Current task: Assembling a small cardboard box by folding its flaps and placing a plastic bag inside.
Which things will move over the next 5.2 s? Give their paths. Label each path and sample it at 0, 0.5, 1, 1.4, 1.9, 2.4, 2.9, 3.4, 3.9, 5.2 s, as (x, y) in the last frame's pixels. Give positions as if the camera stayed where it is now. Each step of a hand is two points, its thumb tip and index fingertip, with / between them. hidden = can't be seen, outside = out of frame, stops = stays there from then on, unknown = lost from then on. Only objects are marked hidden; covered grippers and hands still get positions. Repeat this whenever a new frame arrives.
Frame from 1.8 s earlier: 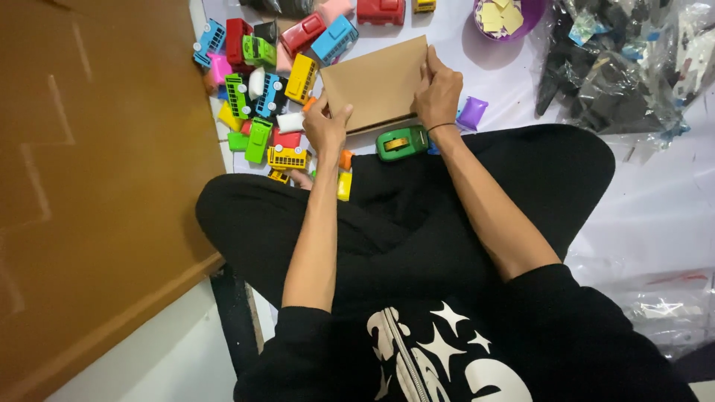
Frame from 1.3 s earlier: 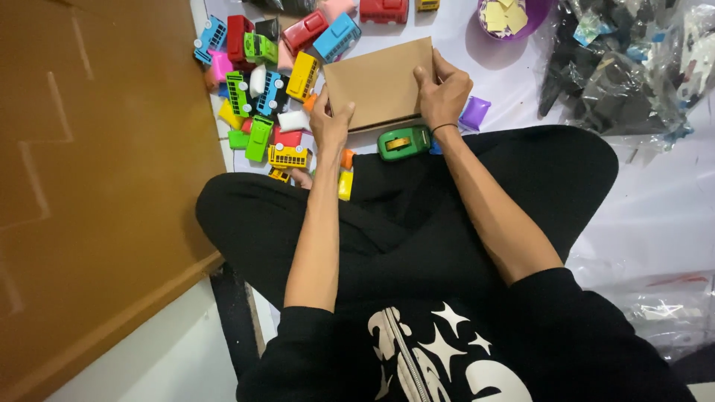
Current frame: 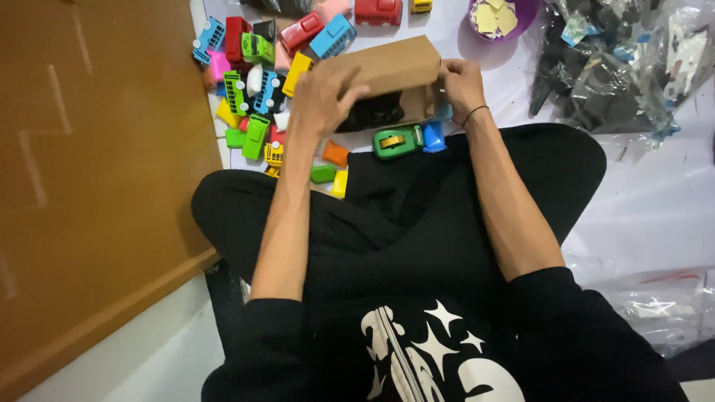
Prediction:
small brown cardboard box: (380, 83) (387, 86) (379, 78) (373, 72) (370, 78) (370, 77) (365, 70) (362, 66) (363, 92) (355, 89)
left hand: (366, 87)/(357, 64) (380, 56)/(412, 21) (385, 5)/outside (420, 50)/(407, 49) (405, 67)/(411, 65) (411, 65)/(412, 67) (409, 64)/(412, 62) (411, 47)/(406, 64) (413, 70)/(392, 56) (411, 66)/(390, 52)
right hand: (434, 65)/(429, 69) (436, 65)/(428, 73) (438, 69)/(429, 76) (435, 68)/(423, 73) (426, 60)/(423, 68) (427, 62)/(424, 67) (419, 63)/(417, 71) (417, 66)/(416, 76) (422, 67)/(417, 73) (417, 64)/(420, 78)

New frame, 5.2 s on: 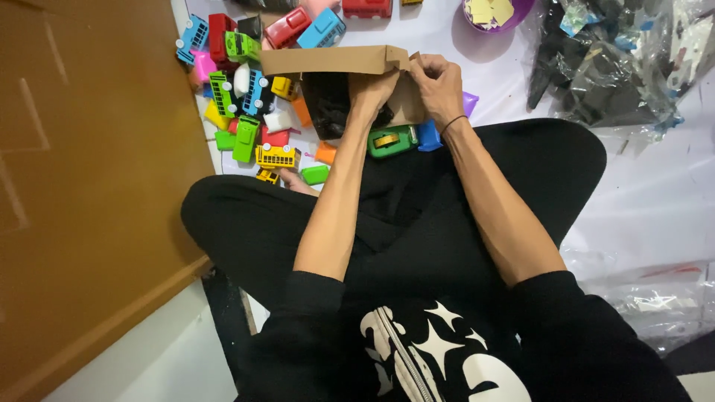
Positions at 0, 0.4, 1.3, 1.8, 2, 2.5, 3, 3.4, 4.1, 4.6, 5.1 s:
small brown cardboard box: (346, 87) (347, 73) (347, 73) (347, 76) (349, 74) (345, 78) stops
left hand: (403, 61)/(382, 47) (400, 69)/(407, 73) (410, 68)/(405, 60) (409, 73)/(405, 66) (410, 71)/(405, 69) (406, 71)/(405, 66) (403, 68)/(404, 66) (408, 69)/(407, 66) (403, 67)/(398, 71) (400, 63)/(403, 68) (399, 65)/(400, 65)

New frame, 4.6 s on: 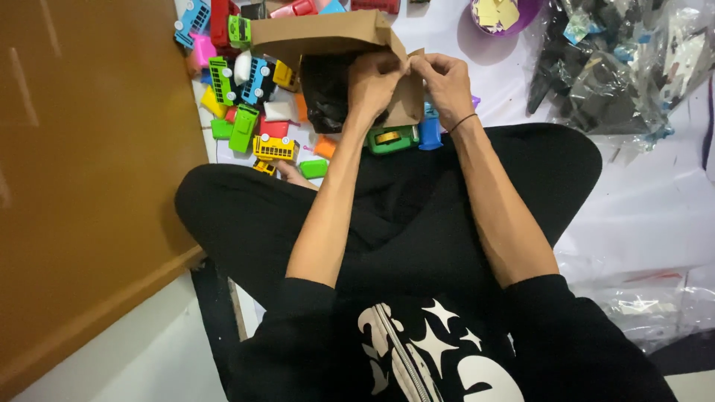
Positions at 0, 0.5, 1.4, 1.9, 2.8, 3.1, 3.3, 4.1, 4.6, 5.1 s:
small brown cardboard box: (344, 69) (348, 71) (345, 67) (344, 68) (343, 72) (343, 75) (344, 76) (348, 71) (351, 66) (358, 64)
left hand: (407, 62)/(408, 67) (404, 64)/(405, 64) (396, 61)/(399, 63) (405, 66)/(402, 62) (407, 66)/(398, 59) (401, 66)/(392, 56) (400, 67)/(389, 55) (400, 68)/(408, 69) (398, 70)/(405, 65) (405, 74)/(413, 62)
right hand: (411, 59)/(410, 74) (411, 59)/(409, 71) (413, 55)/(408, 72) (411, 55)/(406, 69) (411, 65)/(408, 68) (410, 65)/(409, 68) (409, 66)/(409, 68) (407, 65)/(407, 69) (410, 68)/(425, 53) (415, 64)/(415, 61)

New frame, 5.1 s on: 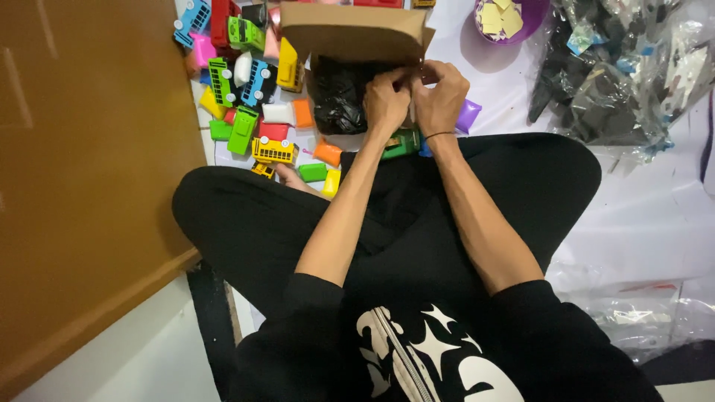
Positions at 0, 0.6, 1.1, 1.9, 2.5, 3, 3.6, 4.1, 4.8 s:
small brown cardboard box: (360, 67) (361, 59) (364, 52) (368, 55) (376, 59) (381, 62) (383, 60) stops
black plastic bag bundle: (342, 97) (342, 97) (344, 96) (401, 87) stops
left hand: (407, 78)/(415, 67) (334, 94)/(306, 81) (306, 100)/(312, 85) (308, 88)/(312, 90) (322, 84)/(324, 87) (323, 85)/(323, 85) (319, 79)/(323, 85) (325, 83)/(326, 85) (330, 84)/(329, 83)
right hand: (416, 69)/(417, 66) (425, 72)/(435, 56) (358, 102)/(350, 76) (319, 71)/(331, 81) (334, 81)/(326, 76) (327, 81)/(325, 78) (325, 78)/(327, 79) (344, 82)/(337, 85) (339, 78)/(335, 87)

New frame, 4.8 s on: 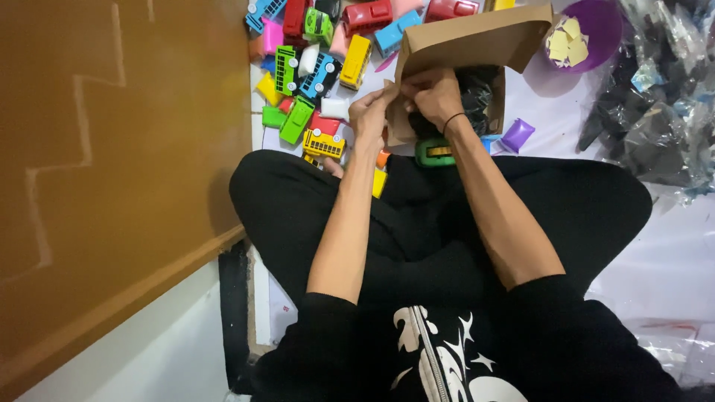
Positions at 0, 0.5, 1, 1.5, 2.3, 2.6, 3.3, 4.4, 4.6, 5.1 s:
black plastic bag bundle: (471, 98) (471, 98) (471, 98) (471, 98) (471, 98) (471, 98) (471, 98) (471, 98) (471, 98) (431, 101)
left hand: (395, 90)/(390, 89) (394, 91)/(390, 96) (393, 89)/(391, 91) (397, 89)/(392, 90) (396, 93)/(392, 96) (385, 102)/(389, 93) (398, 91)/(390, 93) (395, 90)/(395, 93) (391, 89)/(392, 90) (391, 82)/(389, 87)
right hand: (403, 85)/(398, 93) (395, 88)/(419, 80) (396, 89)/(419, 107) (401, 89)/(397, 92) (399, 92)/(399, 93) (396, 91)/(416, 105) (404, 89)/(401, 108) (404, 88)/(396, 85) (417, 88)/(404, 85) (444, 130)/(455, 83)

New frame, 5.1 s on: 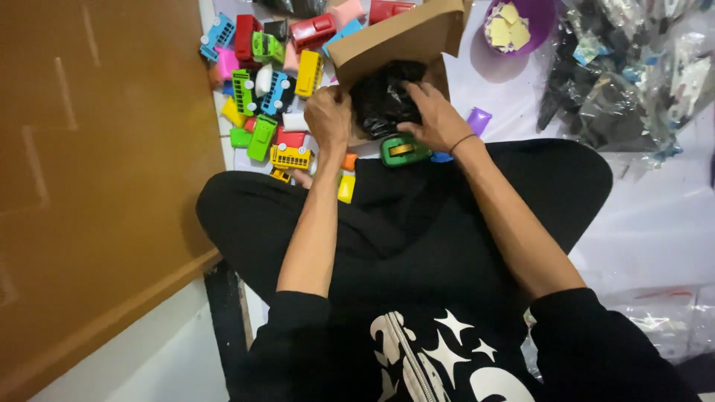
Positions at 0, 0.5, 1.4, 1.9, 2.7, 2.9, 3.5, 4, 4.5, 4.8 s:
small brown cardboard box: (395, 69) (388, 58) (386, 78) (392, 94) (395, 84) (393, 81) (395, 74) (397, 74) (405, 75) (405, 77)
left hand: (345, 87)/(344, 92) (335, 89)/(331, 87) (380, 120)/(398, 99) (346, 89)/(335, 73) (364, 121)/(329, 69) (352, 120)/(340, 75) (353, 120)/(337, 85) (358, 121)/(345, 105) (365, 112)/(348, 89) (365, 112)/(348, 87)
right hand: (401, 126)/(404, 80) (413, 117)/(400, 78) (438, 63)/(443, 39) (457, 97)/(444, 83) (439, 106)/(442, 88) (443, 117)/(436, 90) (446, 97)/(441, 92) (442, 100)/(445, 101) (445, 104)/(437, 83) (429, 118)/(436, 98)

